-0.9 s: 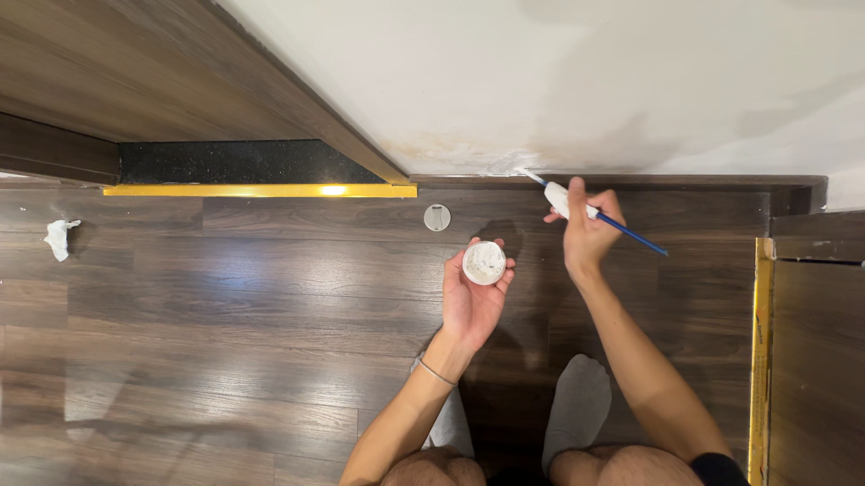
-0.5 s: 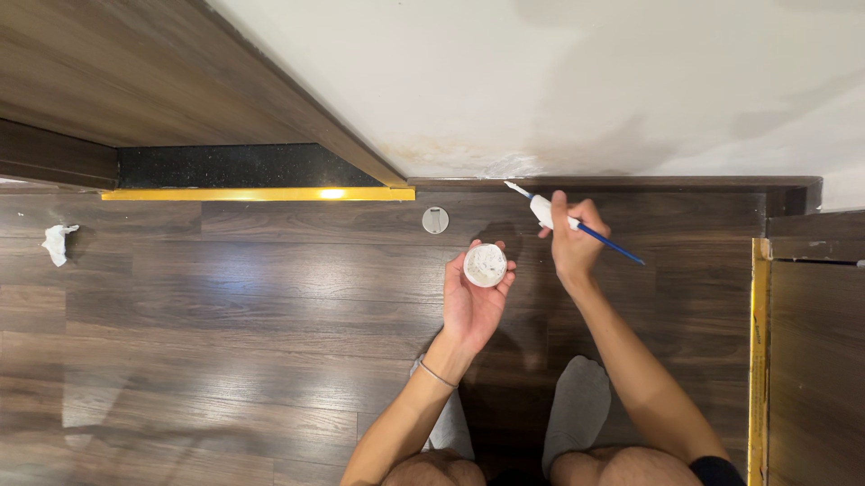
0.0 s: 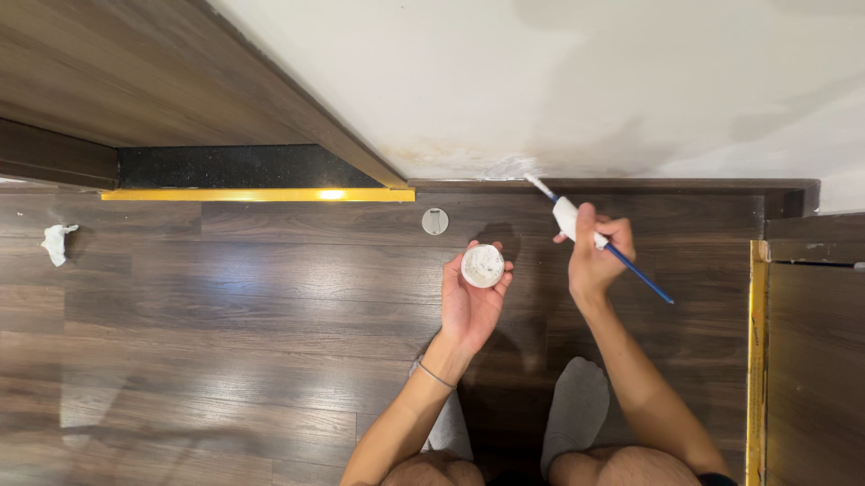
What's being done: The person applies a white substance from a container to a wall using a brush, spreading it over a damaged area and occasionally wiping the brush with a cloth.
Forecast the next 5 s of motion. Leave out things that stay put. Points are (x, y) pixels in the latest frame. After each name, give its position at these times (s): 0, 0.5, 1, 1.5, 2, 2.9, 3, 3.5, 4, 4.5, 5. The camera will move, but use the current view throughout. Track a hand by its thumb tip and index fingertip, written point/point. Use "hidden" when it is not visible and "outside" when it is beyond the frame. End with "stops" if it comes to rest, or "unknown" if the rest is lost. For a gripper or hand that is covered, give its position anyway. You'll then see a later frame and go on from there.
blue-handled brush with white cloth around it: (597, 239) (600, 216) (593, 218) (584, 218) (578, 220) (584, 228) (577, 222) (571, 217) (567, 219) (571, 224) (576, 230)
right hand: (585, 210)/(590, 226) (591, 189)/(593, 209) (584, 189)/(585, 213) (571, 191)/(572, 213) (564, 194)/(567, 215) (574, 200)/(577, 223) (563, 197)/(566, 218) (556, 189)/(558, 212) (549, 192)/(554, 212) (554, 198)/(559, 216) (560, 201)/(565, 220)

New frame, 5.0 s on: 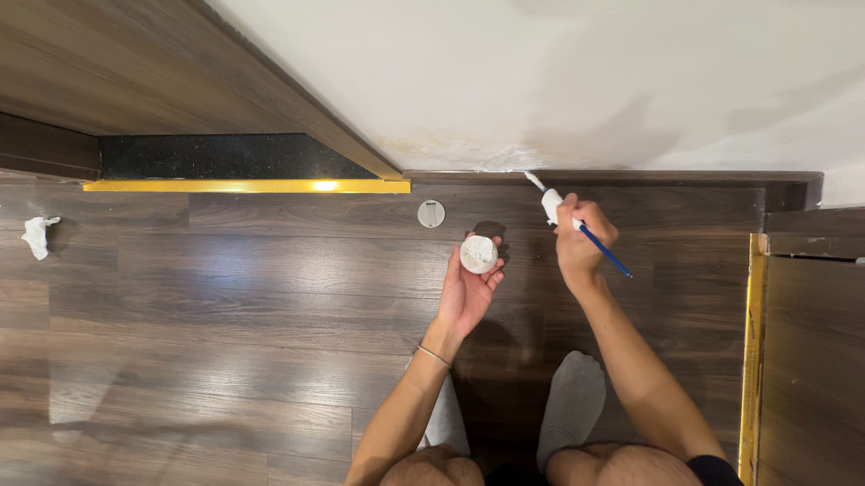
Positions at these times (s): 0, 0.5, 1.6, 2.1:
blue-handled brush with white cloth around it: (578, 225) (573, 225) (533, 211) (591, 241)
right hand: (563, 195)/(568, 214) (558, 199)/(566, 217) (515, 186)/(524, 204) (581, 214)/(584, 230)

